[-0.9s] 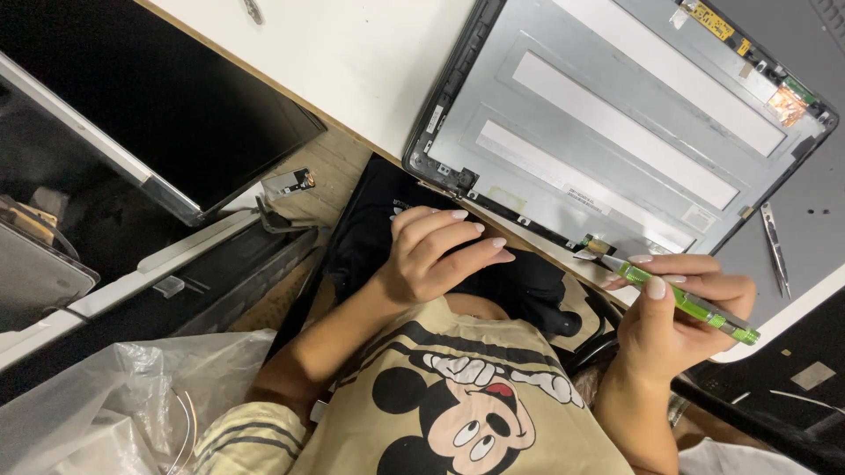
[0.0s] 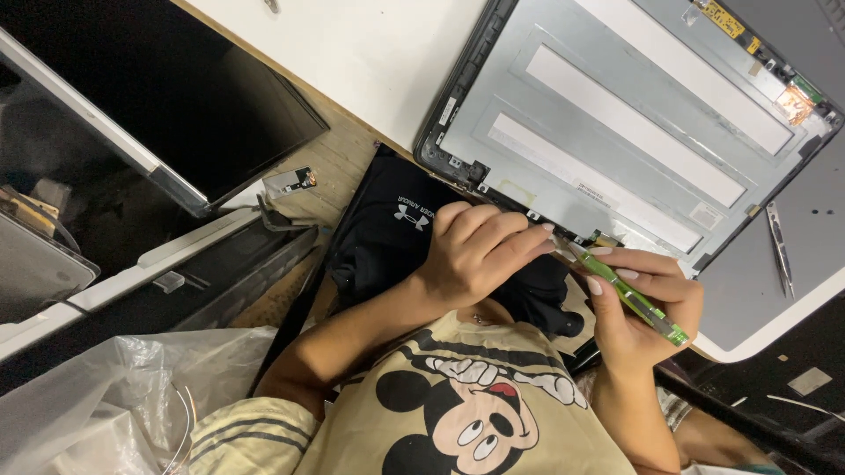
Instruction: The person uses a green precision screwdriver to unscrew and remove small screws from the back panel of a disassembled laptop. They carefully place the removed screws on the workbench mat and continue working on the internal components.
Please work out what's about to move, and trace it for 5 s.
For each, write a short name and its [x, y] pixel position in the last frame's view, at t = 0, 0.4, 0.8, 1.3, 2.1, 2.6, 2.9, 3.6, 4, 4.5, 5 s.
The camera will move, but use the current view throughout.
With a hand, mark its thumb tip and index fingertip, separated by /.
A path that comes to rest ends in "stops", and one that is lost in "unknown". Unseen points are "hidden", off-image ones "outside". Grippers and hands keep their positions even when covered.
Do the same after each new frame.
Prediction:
green precision screwdriver: [623, 292] [630, 290] [636, 294] [667, 306] [679, 320] [670, 323] [671, 325] [659, 307] [656, 304] [656, 297] [649, 297]
left hand: [555, 239]/[546, 230] [558, 237]/[547, 228] [559, 239]/[550, 228] [587, 260]/[581, 245] [600, 259]/[592, 256] [603, 250]/[594, 251] [606, 249]/[604, 246] [569, 229]/[590, 230] [565, 228]/[586, 228] [567, 231]/[586, 228] [586, 233]/[584, 238]
right hand: [597, 279]/[636, 286] [603, 278]/[640, 282] [609, 282]/[646, 286] [652, 302]/[682, 299] [657, 306]/[694, 310] [624, 306]/[671, 306] [626, 305]/[667, 309] [616, 286]/[651, 291] [607, 283]/[646, 282] [602, 267]/[626, 267] [582, 265]/[629, 267]

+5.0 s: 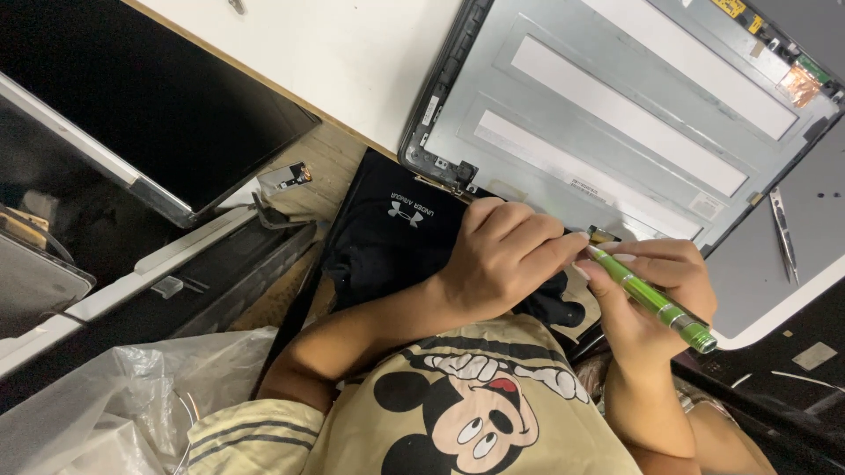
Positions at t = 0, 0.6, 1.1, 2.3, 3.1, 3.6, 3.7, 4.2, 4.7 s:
green precision screwdriver: [650, 297] [654, 291] [645, 301] [691, 320] [684, 300] [601, 259] [594, 260] [601, 262] [592, 258]
left hand: [583, 234]/[581, 239] [590, 246]/[582, 235] [597, 248]/[597, 248] [636, 275]/[624, 261] [608, 258]/[615, 254] [584, 231]/[585, 222] [576, 226]/[580, 218] [558, 215]/[570, 203] [541, 215]/[564, 200]
right hand: [580, 265]/[628, 266] [630, 290]/[654, 282] [605, 304]/[660, 282] [668, 314]/[683, 298] [699, 338]/[691, 326] [659, 300]/[623, 256] [656, 297]/[610, 253] [603, 284]/[625, 292] [631, 313]/[615, 258]

